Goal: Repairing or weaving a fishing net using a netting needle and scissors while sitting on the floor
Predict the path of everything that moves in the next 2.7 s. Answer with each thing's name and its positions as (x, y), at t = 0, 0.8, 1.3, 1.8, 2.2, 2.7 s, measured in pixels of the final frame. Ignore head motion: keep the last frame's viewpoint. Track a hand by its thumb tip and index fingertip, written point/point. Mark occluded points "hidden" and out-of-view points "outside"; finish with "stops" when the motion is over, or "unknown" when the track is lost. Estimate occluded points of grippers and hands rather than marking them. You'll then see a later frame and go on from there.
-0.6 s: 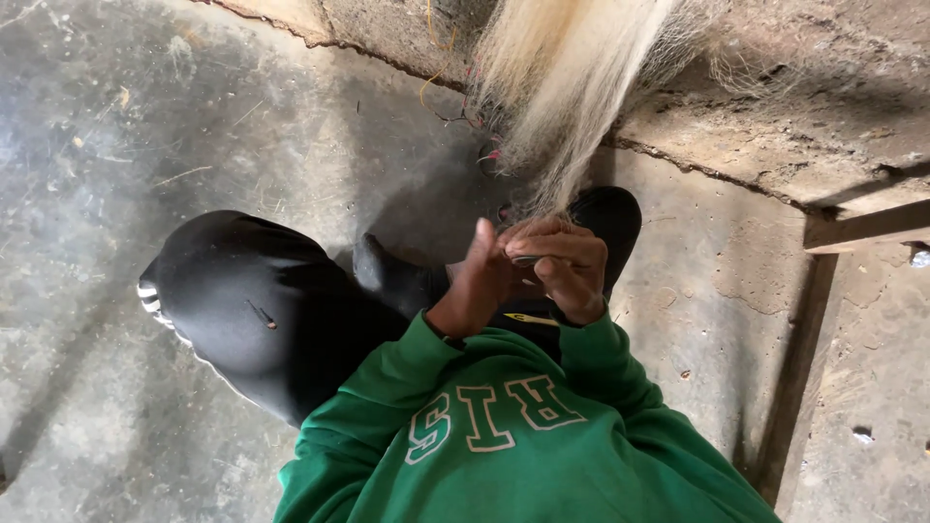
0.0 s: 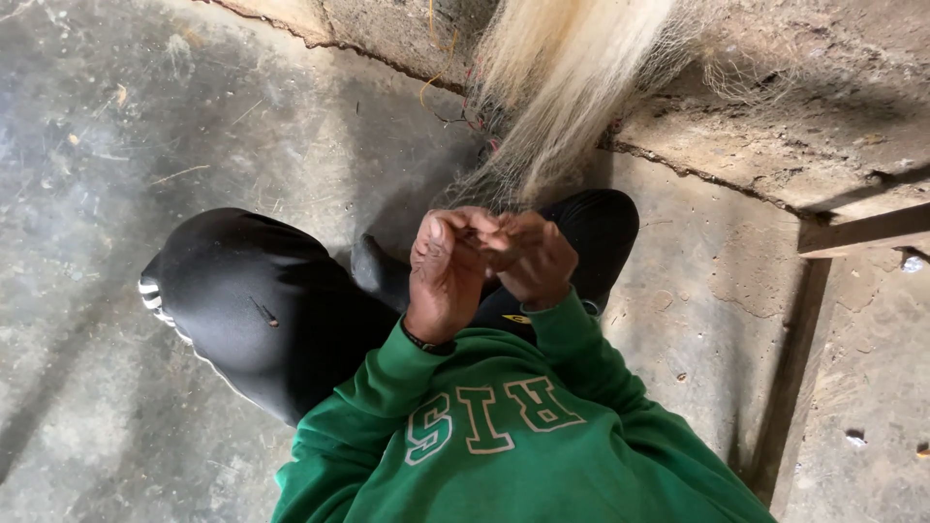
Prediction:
white fishing net: (567, 90) (568, 100) (572, 101) (565, 103) (560, 117) (569, 110)
left hand: (435, 224)/(457, 226) (416, 203)/(439, 201) (518, 210)/(556, 195) (449, 215)/(476, 207) (450, 209)/(477, 222) (411, 208)/(436, 214)
right hand: (547, 220)/(502, 230) (612, 218)/(604, 181) (576, 220)/(568, 188) (589, 196)/(585, 159) (605, 252)/(607, 179) (747, 194)/(718, 144)

